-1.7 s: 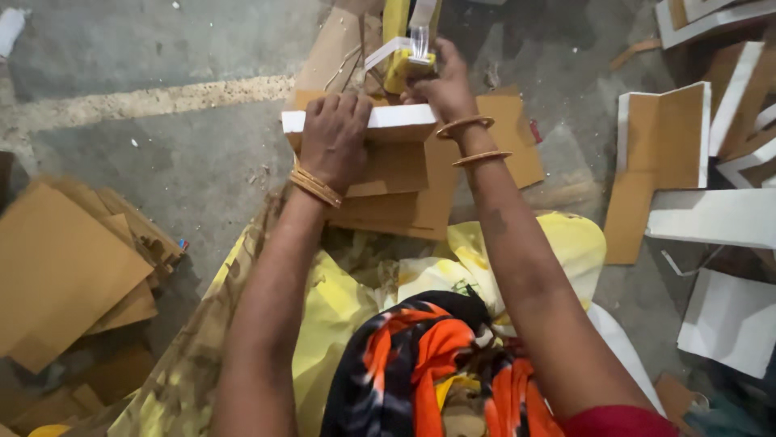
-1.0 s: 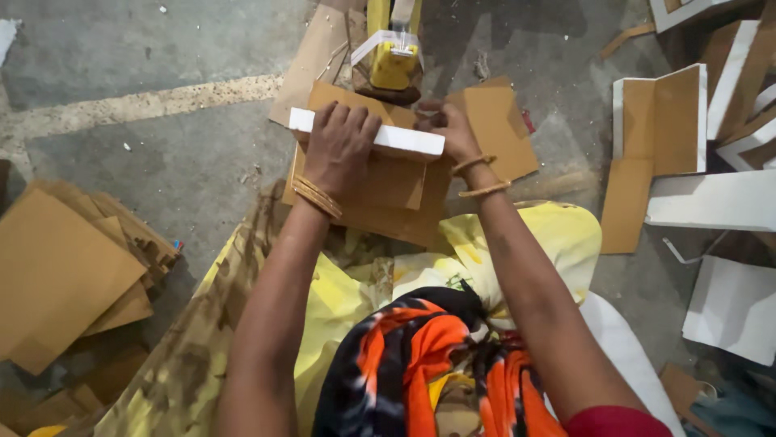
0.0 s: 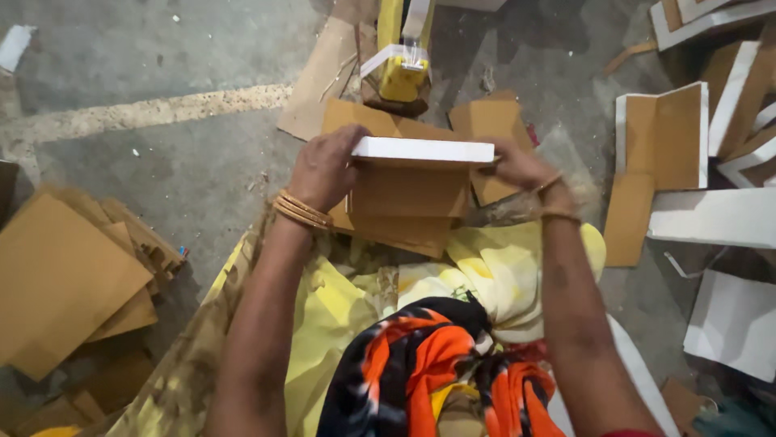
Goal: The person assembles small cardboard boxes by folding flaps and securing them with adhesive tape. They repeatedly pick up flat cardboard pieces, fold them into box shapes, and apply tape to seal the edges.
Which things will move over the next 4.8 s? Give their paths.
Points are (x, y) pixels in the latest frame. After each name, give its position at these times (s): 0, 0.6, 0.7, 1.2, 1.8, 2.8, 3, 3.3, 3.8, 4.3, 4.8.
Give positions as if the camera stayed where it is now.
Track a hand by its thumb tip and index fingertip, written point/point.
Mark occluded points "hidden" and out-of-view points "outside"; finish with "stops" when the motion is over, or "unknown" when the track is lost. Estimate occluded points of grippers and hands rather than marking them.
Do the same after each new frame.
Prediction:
cardboard-covered foam corner piece: (418, 174) (413, 166) (430, 157) (437, 160) (432, 163) (437, 192) (436, 187) (434, 188) (435, 189) (429, 187) (418, 165)
left hand: (354, 156)/(364, 134) (363, 149)/(372, 125) (372, 145)/(380, 116) (397, 150)/(397, 120) (392, 163)/(392, 135) (382, 196)/(390, 160) (397, 189)/(386, 154) (395, 183)/(378, 146) (406, 191)/(406, 158) (380, 189)/(377, 151) (397, 166)/(389, 117)
right hand: (477, 162)/(465, 142) (420, 112)/(420, 109) (410, 156)/(408, 149) (395, 174)/(390, 168) (429, 113)/(439, 78) (400, 138)/(400, 119) (394, 140)/(391, 119) (394, 144)/(390, 118) (396, 141)/(389, 119) (424, 181)/(422, 147) (441, 195)/(442, 172)

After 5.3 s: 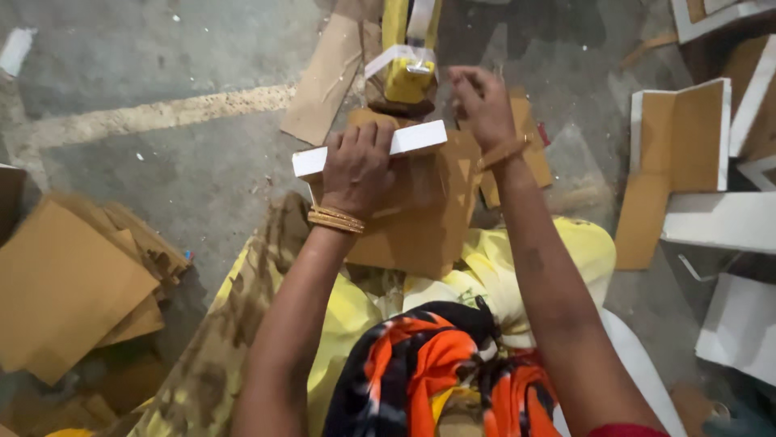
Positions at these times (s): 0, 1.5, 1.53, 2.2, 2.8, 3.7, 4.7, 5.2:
cardboard-covered foam corner piece: (378, 168) (381, 170) (381, 168) (390, 200) (397, 195) (423, 187) (453, 178) (445, 182)
left hand: (389, 156)/(386, 130) (384, 151)/(390, 128) (385, 150)/(391, 127) (402, 179)/(406, 163) (397, 184)/(412, 162) (362, 175)/(380, 146) (410, 177)/(405, 147) (394, 178)/(396, 141)
right hand: (455, 84)/(448, 79) (431, 91)/(444, 55) (427, 90)/(441, 53) (439, 162)/(442, 120) (440, 184)/(438, 169) (420, 54)/(418, 65) (411, 197)/(405, 185) (438, 128)/(443, 100)

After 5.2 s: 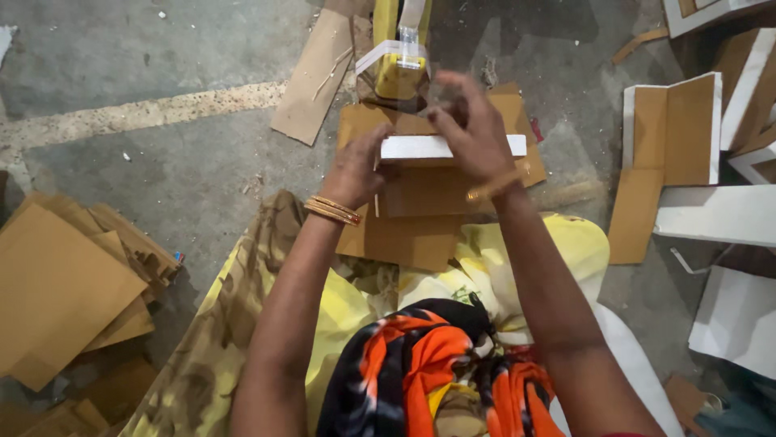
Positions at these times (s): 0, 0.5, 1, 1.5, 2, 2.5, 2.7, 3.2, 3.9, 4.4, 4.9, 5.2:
cardboard-covered foam corner piece: (440, 172) (441, 173) (443, 186) (446, 194) (439, 191) (452, 211) (454, 216) (445, 230) outside outside hidden hidden
white foam corner piece: outside outside outside outside outside outside outside outside outside outside (585, 14) (475, 172)
left hand: (388, 169)/(390, 131) (380, 173)/(390, 131) (386, 199)/(392, 147) (390, 196)/(397, 167) (384, 203)/(387, 170) (417, 223)/(407, 169) (422, 222)/(410, 177) (382, 200)/(386, 190) (385, 196)/(382, 167) (426, 175)/(414, 118) (423, 180)/(430, 118) (414, 155)/(420, 126)
right hand: (433, 117)/(438, 87) (409, 102)/(426, 49) (395, 128)/(395, 111) (390, 126)/(395, 97) (467, 196)/(456, 159) (478, 234)/(465, 209) (477, 236)/(463, 215) (491, 245)/(467, 216) (348, 126)/(346, 56) unknown

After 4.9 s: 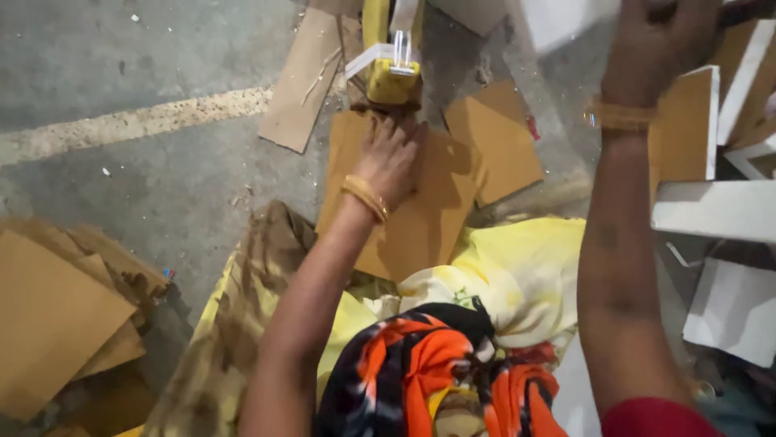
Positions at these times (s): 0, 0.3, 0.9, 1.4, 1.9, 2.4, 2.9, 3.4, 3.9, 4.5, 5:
white foam corner piece: (576, 18) (467, 185) (411, 293) (398, 303) (400, 286) (382, 307) (379, 320) (390, 260) (405, 228) (389, 199) (393, 188)
large creased cardboard sheet: (400, 194) (400, 194) (404, 186) (398, 192) (389, 175) (431, 156) (383, 173) (385, 165) (411, 166) (409, 148) (395, 142)
left hand: (414, 189)/(418, 126) (404, 164)/(409, 134) (372, 201)/(380, 172) (373, 214)/(362, 199) (363, 163)/(362, 131) (390, 171)/(392, 150) (358, 195)/(350, 142) (344, 153)/(357, 108) (392, 222)/(377, 178) (389, 185)/(398, 148) (390, 181)/(383, 155)
right hand: (643, 13)/(660, 28) (549, 225)/(567, 229) (484, 306)/(484, 282) (468, 317)/(455, 296) (470, 303)/(459, 283) (453, 305)/(439, 289) (444, 316)/(434, 300) (454, 251)/(446, 237) (452, 217)/(454, 192) (415, 206)/(445, 139) (429, 179)/(436, 151)

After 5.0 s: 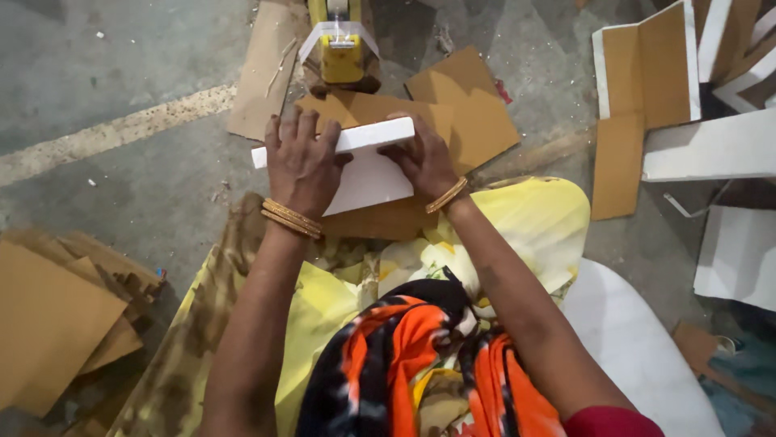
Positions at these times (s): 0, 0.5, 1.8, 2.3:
white foam corner piece: (352, 164) (352, 158) (346, 141) (352, 145)
small creased cardboard sheet: (470, 106) (462, 90) (350, 195) (349, 187)
left hand: (349, 157)/(335, 131) (346, 153)/(326, 131) (348, 157)/(339, 133) (333, 155)/(335, 130)
right hand: (391, 153)/(394, 124) (463, 150)/(466, 112) (389, 217)/(365, 199) (388, 204)/(361, 173)

